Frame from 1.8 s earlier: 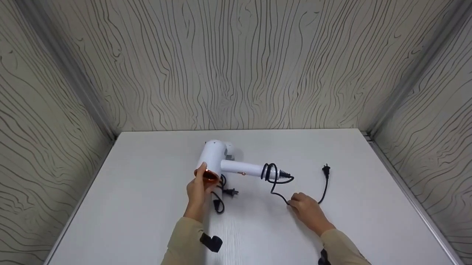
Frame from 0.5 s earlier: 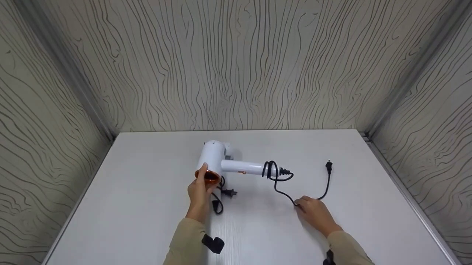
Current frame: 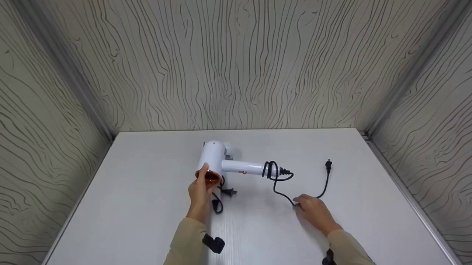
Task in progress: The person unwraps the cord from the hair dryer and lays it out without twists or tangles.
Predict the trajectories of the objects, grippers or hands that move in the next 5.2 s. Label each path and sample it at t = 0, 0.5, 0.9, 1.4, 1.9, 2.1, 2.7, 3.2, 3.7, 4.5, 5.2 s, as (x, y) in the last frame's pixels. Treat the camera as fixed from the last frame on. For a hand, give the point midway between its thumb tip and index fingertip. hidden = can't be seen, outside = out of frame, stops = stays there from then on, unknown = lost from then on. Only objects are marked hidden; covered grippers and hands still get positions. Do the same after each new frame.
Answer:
black hair dryer power cord: (293, 203) (290, 200) (285, 197) (283, 196) (282, 194) (283, 193) (289, 190) (296, 187) (293, 188) (293, 198) (296, 204)
right hand: (301, 209) (296, 204) (290, 201) (283, 200) (282, 199) (284, 198) (292, 195) (299, 192) (299, 195) (299, 206) (300, 212)

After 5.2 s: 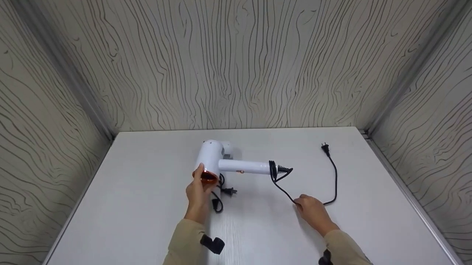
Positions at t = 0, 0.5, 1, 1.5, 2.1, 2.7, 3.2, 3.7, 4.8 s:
black hair dryer power cord: (296, 203) (296, 203) (296, 204) (295, 205) (291, 202) (284, 196) (281, 196) (279, 196) (288, 182)
right hand: (300, 211) (302, 211) (301, 213) (299, 211) (290, 206) (280, 198) (274, 197) (274, 196) (291, 185)

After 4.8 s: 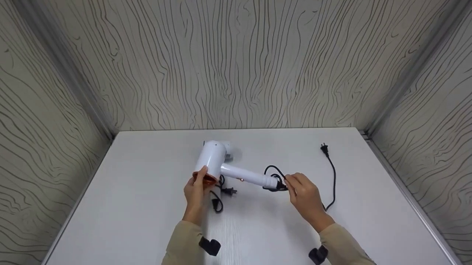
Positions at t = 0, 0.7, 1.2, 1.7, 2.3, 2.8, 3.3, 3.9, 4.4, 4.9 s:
black hair dryer power cord: (288, 183) (294, 177) (293, 180) (288, 186) (284, 193) (286, 196) (286, 201) (287, 202) (286, 201) (284, 199)
right hand: (291, 186) (297, 182) (297, 186) (292, 191) (289, 198) (291, 203) (290, 207) (289, 208) (287, 207) (285, 205)

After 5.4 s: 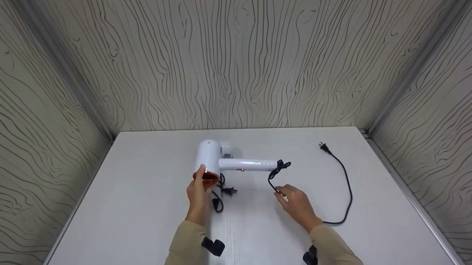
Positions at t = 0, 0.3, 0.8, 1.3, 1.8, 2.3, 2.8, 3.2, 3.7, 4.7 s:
black hair dryer power cord: (282, 194) (281, 192) (279, 190) (277, 192) (276, 192) (275, 189) (280, 183) (286, 176) (290, 173) (294, 176)
right hand: (281, 199) (280, 196) (278, 194) (277, 196) (276, 195) (276, 193) (281, 187) (289, 181) (294, 179) (298, 182)

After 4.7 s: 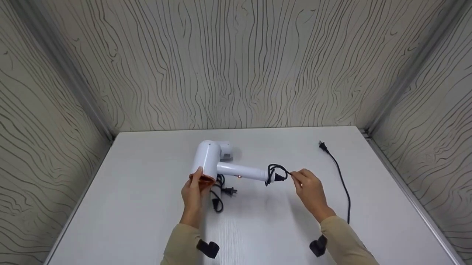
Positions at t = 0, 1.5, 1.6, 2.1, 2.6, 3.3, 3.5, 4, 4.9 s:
black hair dryer power cord: (294, 176) (288, 195) (288, 195) (288, 199) (288, 203) (291, 213) stops
right hand: (297, 182) (293, 202) (293, 203) (291, 206) (290, 208) (289, 208) (289, 205) (289, 199) (280, 198)

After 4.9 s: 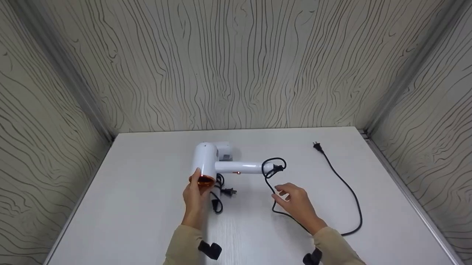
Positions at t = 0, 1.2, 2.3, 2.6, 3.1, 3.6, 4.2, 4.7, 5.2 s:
black hair dryer power cord: (291, 216) (282, 198) (286, 189) (289, 185) (295, 183) (295, 183) (297, 184) (295, 188) (292, 194)
right hand: (279, 199) (277, 198) (281, 189) (285, 186) (291, 183) (292, 183) (295, 185) (294, 191) (291, 199)

